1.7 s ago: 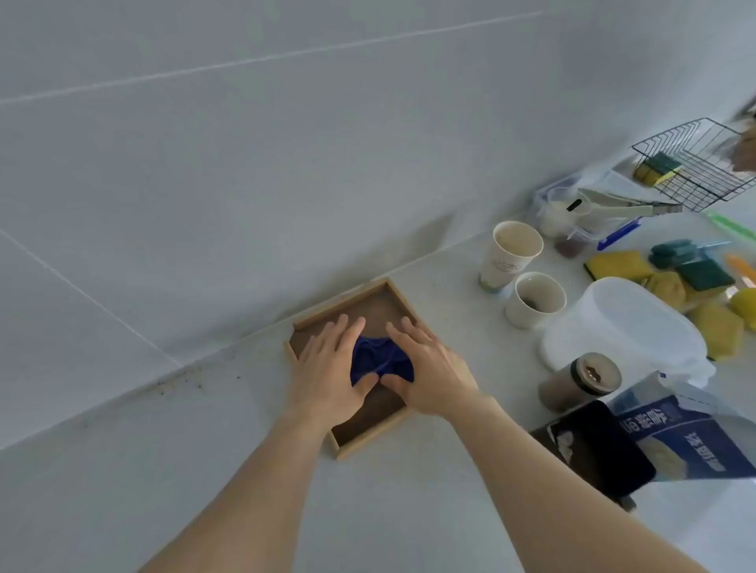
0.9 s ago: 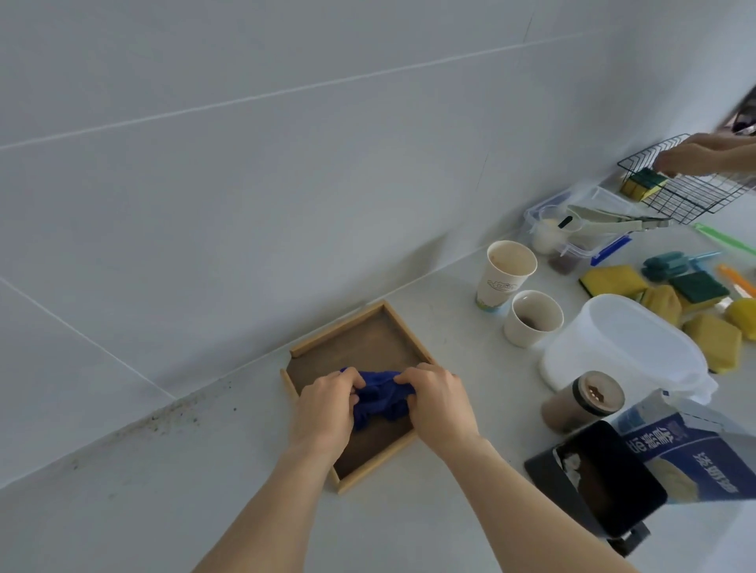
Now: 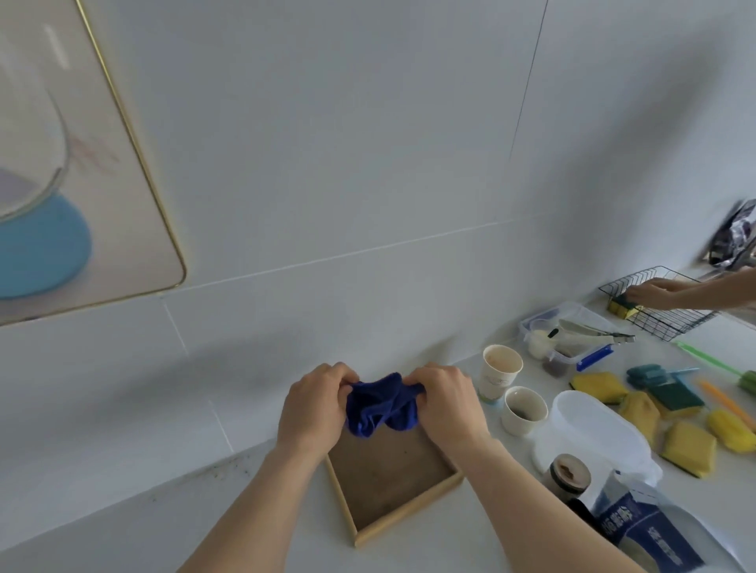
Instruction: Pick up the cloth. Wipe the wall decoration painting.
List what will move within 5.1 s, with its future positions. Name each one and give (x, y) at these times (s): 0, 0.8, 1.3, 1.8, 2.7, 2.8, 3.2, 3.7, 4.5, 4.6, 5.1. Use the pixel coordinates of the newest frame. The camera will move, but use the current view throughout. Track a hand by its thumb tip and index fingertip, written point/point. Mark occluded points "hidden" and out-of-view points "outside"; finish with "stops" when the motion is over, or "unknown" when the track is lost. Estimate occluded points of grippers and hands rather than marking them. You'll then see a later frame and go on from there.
blue cloth: (383, 404) (248, 418) (95, 444) outside (12, 197) (44, 146) outside (18, 60) (120, 241) (128, 244) (162, 305)
left hand: (341, 381)/(355, 381) (179, 383)/(211, 370) (70, 392)/(82, 371) outside outside outside outside outside outside stops
right hand: (427, 398)/(406, 396) (313, 376)/(268, 371) (163, 373)/(102, 358) outside (57, 159)/(43, 163) (87, 119)/(62, 129) (33, 58)/outside (29, 94)/(25, 35) (147, 259)/(111, 235) (157, 265)/(115, 236) (201, 322)/(155, 304)

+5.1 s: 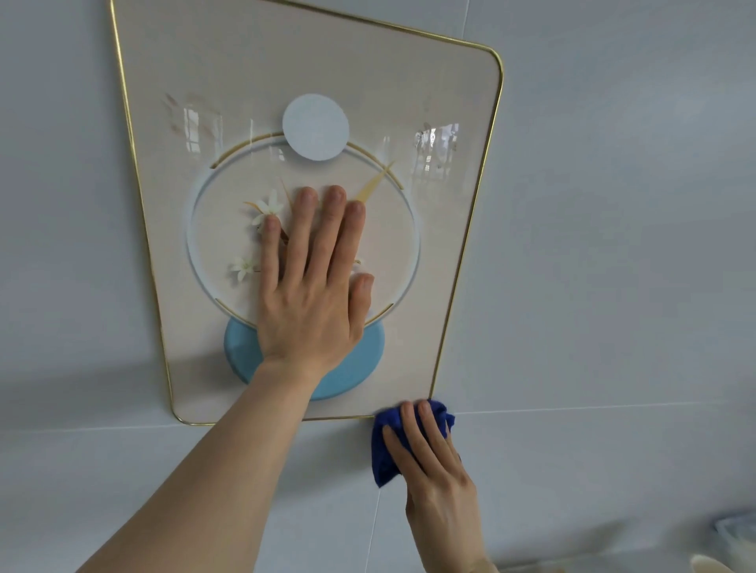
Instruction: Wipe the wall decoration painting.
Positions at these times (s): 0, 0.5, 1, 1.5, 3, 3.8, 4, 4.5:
blue cloth: (406, 436) (483, 399) (496, 78) (431, 61) (425, 211) (427, 331) (433, 368) (466, 370)
left hand: (359, 267)/(344, 202) (358, 267)/(344, 203) (360, 266)/(346, 201) (358, 267)/(344, 201) (358, 267)/(342, 202) (357, 267)/(343, 202) (361, 271)/(343, 202) (310, 262)/(303, 188)
right hand: (437, 464)/(391, 428) (483, 388)/(477, 385) (492, 89)/(498, 70) (410, 82)/(426, 28) (425, 236)/(419, 191) (462, 361)/(417, 317) (456, 425)/(420, 366) (471, 367)/(456, 387)

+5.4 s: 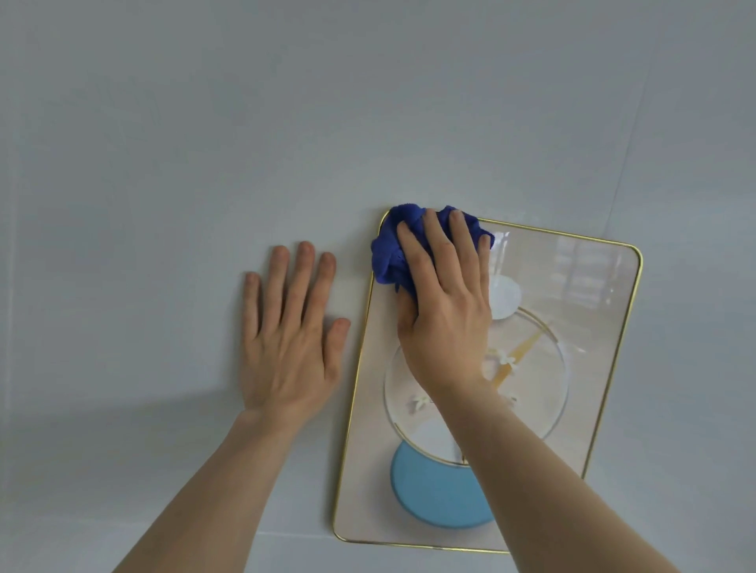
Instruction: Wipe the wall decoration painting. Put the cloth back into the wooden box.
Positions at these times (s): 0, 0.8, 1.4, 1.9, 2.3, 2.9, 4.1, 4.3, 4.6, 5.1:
blue cloth: (423, 245) (408, 307) (386, 397) (378, 471) (380, 556) (465, 532) outside outside outside outside
left hand: (335, 312)/(318, 255) (338, 315)/(316, 257) (326, 311)/(316, 256) (328, 312)/(317, 257) (327, 320)/(315, 265) (410, 454)/(398, 406) outside outside outside outside
right hand: (419, 271)/(416, 226) (402, 327)/(403, 286) (390, 415)/(372, 380) (388, 495)/(363, 459) outside (475, 556)/(452, 497) outside outside outside outside

